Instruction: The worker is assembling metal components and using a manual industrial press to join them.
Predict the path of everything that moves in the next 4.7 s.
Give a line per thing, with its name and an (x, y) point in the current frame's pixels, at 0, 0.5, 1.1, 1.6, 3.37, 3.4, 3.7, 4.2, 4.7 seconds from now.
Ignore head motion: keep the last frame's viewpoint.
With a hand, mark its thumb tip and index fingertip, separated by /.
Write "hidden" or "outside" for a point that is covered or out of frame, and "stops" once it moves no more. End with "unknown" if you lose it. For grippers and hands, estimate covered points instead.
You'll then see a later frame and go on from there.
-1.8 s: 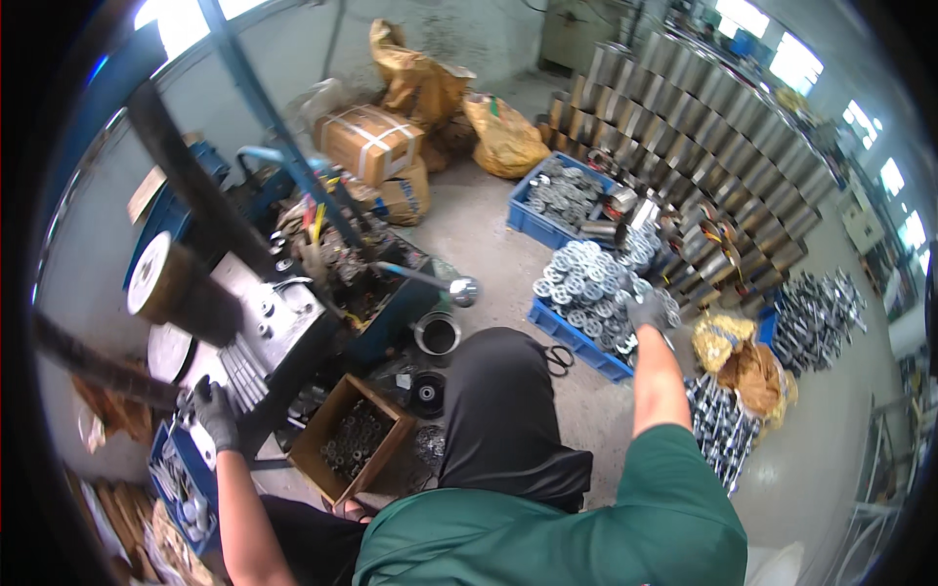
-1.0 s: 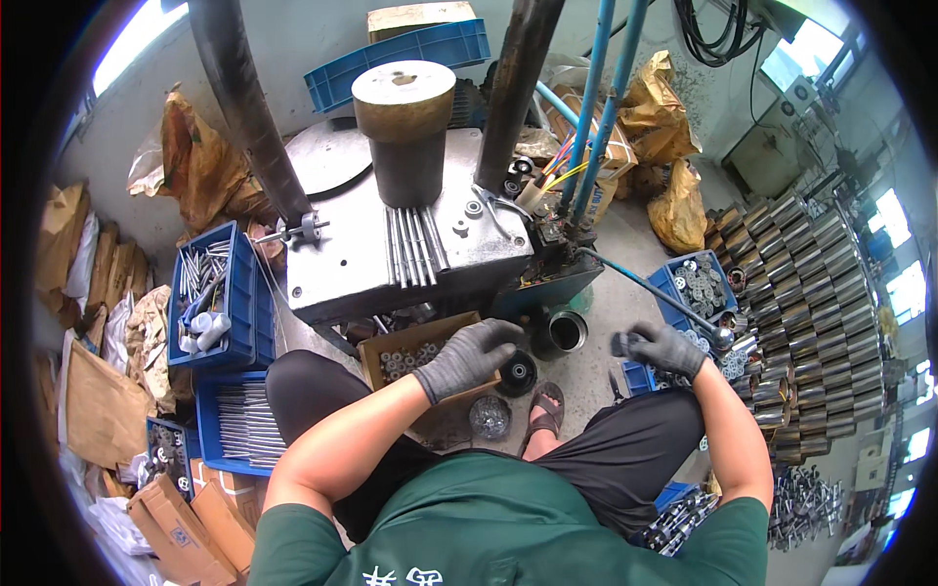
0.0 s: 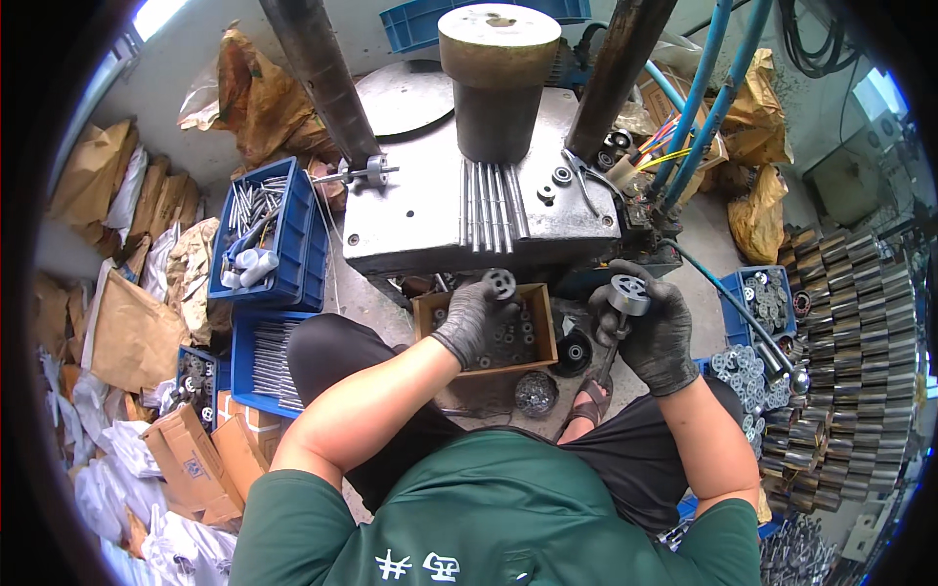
slotted round metal disc: (630, 293) (597, 293) (606, 283) (615, 248) (506, 19) stops
slotted round metal disc: (500, 284) (480, 274) stops
steel shaft with collar: (613, 346) hidden hidden (600, 310) (540, 236) (541, 235) (536, 227) outside outside
blue press lever with ball knob: (737, 306) (737, 306) (737, 306) (737, 306) (737, 306) (737, 306) (739, 307) (757, 258) (739, 223)
left hand: (497, 285)/(501, 279) (516, 300)/(524, 299) (566, 291)/(565, 301) (590, 340)/(597, 325) (559, 275)/(561, 269) (559, 278)/(561, 271) (538, 272)/(536, 235) (453, 7)/outside outside
right hand: (658, 283)/(615, 261) (590, 322)/(594, 270) (593, 301)/(609, 262) (611, 252)/(624, 230) (563, 63)/(570, 35) (590, 83)/(590, 53) (748, 334)/(751, 312) (807, 215)/(817, 193) (784, 156)/(781, 146)

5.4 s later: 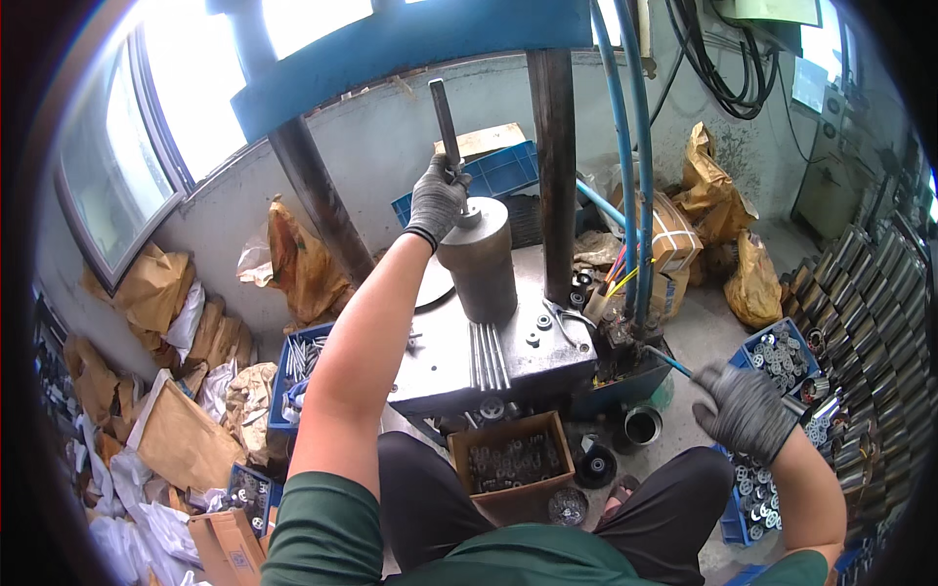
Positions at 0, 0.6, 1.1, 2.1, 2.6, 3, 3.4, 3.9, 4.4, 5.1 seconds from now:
steel shaft with collar: (450, 146) (457, 148) (465, 143) (472, 142) (463, 147) stops
blue press lever with ball knob: (692, 374) (685, 406) (674, 399) (677, 403) (679, 405) (682, 393) (679, 399) (680, 392) stops
left hand: (465, 177)/(456, 163) (471, 180)/(471, 183) (483, 201)/(477, 178) (479, 180)/(479, 172) (475, 180)/(475, 179) (473, 180)/(475, 181) (461, 168)/(465, 171) (464, 173)/(471, 179) stops
right hand: (702, 403)/(704, 383) (693, 466)/(705, 465) (699, 459)/(707, 450) unknown

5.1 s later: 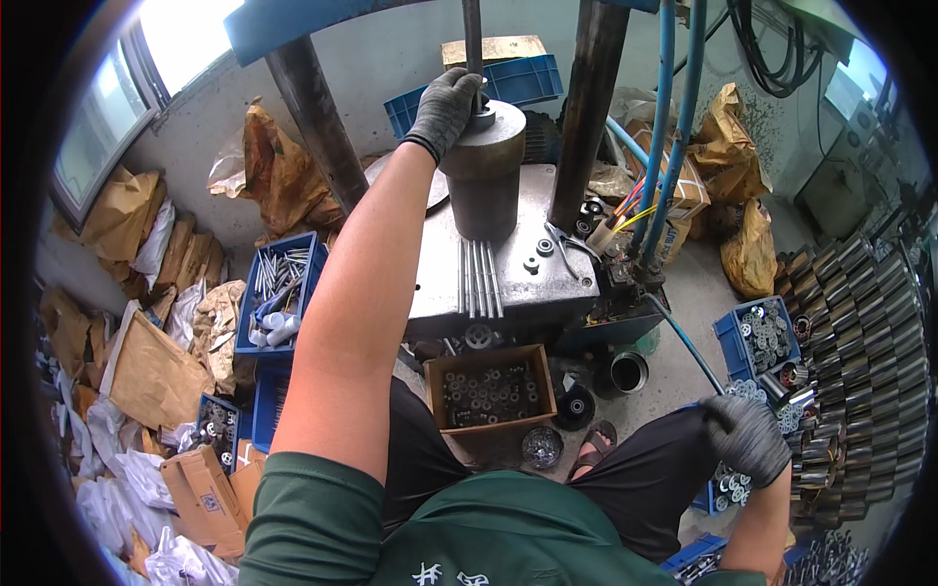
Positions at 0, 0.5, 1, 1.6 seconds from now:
slotted round metal disc: (481, 117) (481, 117) (483, 116) (539, 368)
steel shaft with collar: (473, 50) (473, 50) (471, 53) (527, 300)
blue press lever with ball knob: (693, 350) (712, 331) (718, 262) (727, 281)
left hand: (477, 77)/(480, 82) (479, 76)/(481, 78) (479, 79)/(483, 73) (522, 295)/(541, 320)
right hand: (714, 423)/(706, 405) (754, 335)/(751, 314) (750, 176)/(748, 162) (741, 209)/(752, 213)

